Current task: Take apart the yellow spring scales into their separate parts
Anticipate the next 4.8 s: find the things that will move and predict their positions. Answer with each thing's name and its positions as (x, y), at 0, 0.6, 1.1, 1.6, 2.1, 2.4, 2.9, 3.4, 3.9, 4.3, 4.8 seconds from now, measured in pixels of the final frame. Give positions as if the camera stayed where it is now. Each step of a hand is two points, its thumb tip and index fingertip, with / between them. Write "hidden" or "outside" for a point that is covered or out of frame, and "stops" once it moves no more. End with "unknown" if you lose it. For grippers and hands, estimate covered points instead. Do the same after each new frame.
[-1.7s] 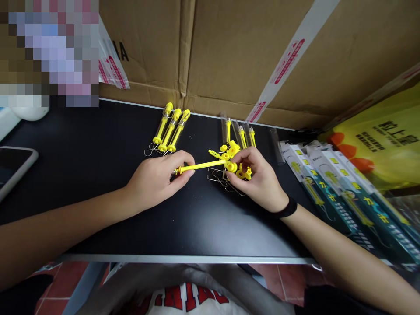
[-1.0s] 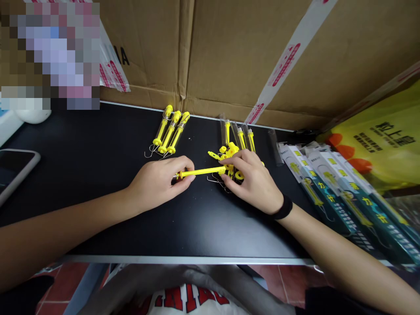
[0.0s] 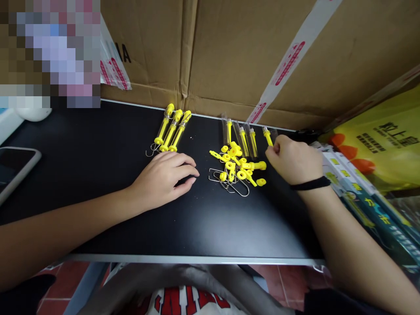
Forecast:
yellow inner rod with spring: (270, 143) (263, 148) stops
yellow spring scale with hook: (180, 132) (180, 132) (178, 146) (180, 158) (192, 169) (192, 177) (190, 176) (184, 182) stops
small yellow adjusting nut: (189, 113) (189, 113) (197, 130) (206, 143) (237, 161) (235, 176) (234, 172) (225, 182) stops
metal wire handle loop: (183, 122) (184, 122) (187, 136) (194, 150) (214, 166) (215, 177) (213, 175) (203, 186) stops
left hand: (193, 179)/(198, 177) (179, 158)/(182, 148) (183, 158)/(170, 163) (175, 163)/(183, 145) (186, 175)/(198, 163) (188, 180)/(199, 172) (191, 181)/(199, 167) (198, 191)/(215, 177) (198, 191)/(215, 177) (197, 192)/(214, 178) (198, 189)/(196, 177)
right hand: (272, 149)/(276, 152) (264, 152)/(272, 153) (247, 155)/(251, 157) (239, 164)/(239, 165) (239, 164)/(234, 162) (235, 169)/(233, 174) (234, 168)/(238, 182) (222, 185)/(229, 193) (222, 187)/(228, 193) (221, 188)/(227, 192) (223, 188)/(225, 191)

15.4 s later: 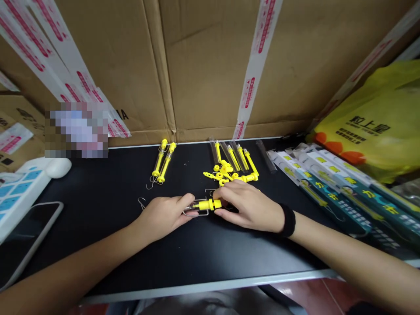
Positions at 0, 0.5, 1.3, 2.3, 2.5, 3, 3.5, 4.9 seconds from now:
small yellow adjusting nut: (217, 204) (217, 203) (218, 204) (218, 203) (219, 203) (219, 202) (219, 204) (229, 191)
right hand: (216, 212)/(216, 203) (218, 209)/(219, 204) (218, 209)/(219, 204) (217, 210)/(219, 203) (220, 207)/(218, 203) (218, 207)/(219, 205) (220, 212)/(219, 202) (228, 193)/(233, 193)

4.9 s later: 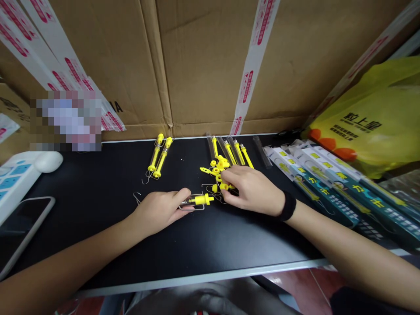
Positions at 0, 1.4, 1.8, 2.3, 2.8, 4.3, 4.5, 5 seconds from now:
metal wire handle loop: (192, 202) (193, 202) (193, 203) (196, 195) (198, 190) (202, 203) (201, 204) (202, 210)
left hand: (191, 208)/(183, 202) (191, 209)/(184, 202) (191, 210)/(185, 201) (186, 202)/(195, 189) (187, 200)/(194, 185) (189, 204)/(192, 193) (191, 204)/(194, 190) (191, 208)/(194, 195)
right hand: (223, 188)/(228, 188) (209, 212)/(206, 195) (209, 207)/(206, 196) (211, 198)/(211, 188) (209, 196)/(213, 206) (207, 207)/(204, 209) (205, 210)/(199, 209) (205, 213)/(207, 216)

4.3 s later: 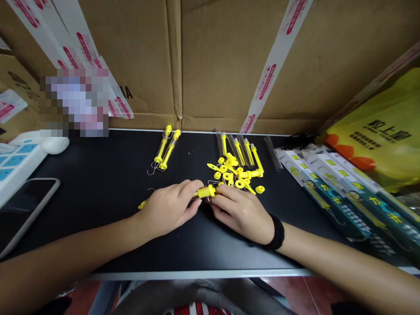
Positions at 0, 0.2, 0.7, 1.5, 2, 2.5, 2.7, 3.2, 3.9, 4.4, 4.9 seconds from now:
yellow spring scale with hook: (180, 198) (179, 197) (179, 201) (182, 207) (181, 211) (179, 211) (178, 210) (178, 209) (178, 211) stops
metal wire handle loop: (209, 199) (208, 200) (208, 207) (217, 218) (216, 220) (217, 216) (216, 214) (215, 214) (215, 213) (216, 213) (215, 217)
left hand: (195, 199)/(200, 188) (197, 199)/(201, 186) (197, 203)/(200, 190) (205, 214)/(199, 206) (210, 222)/(196, 213) (208, 221)/(196, 208) (208, 218)/(195, 208) (207, 220)/(197, 208) (208, 219)/(198, 209) (207, 216)/(198, 207) (205, 221)/(195, 214)

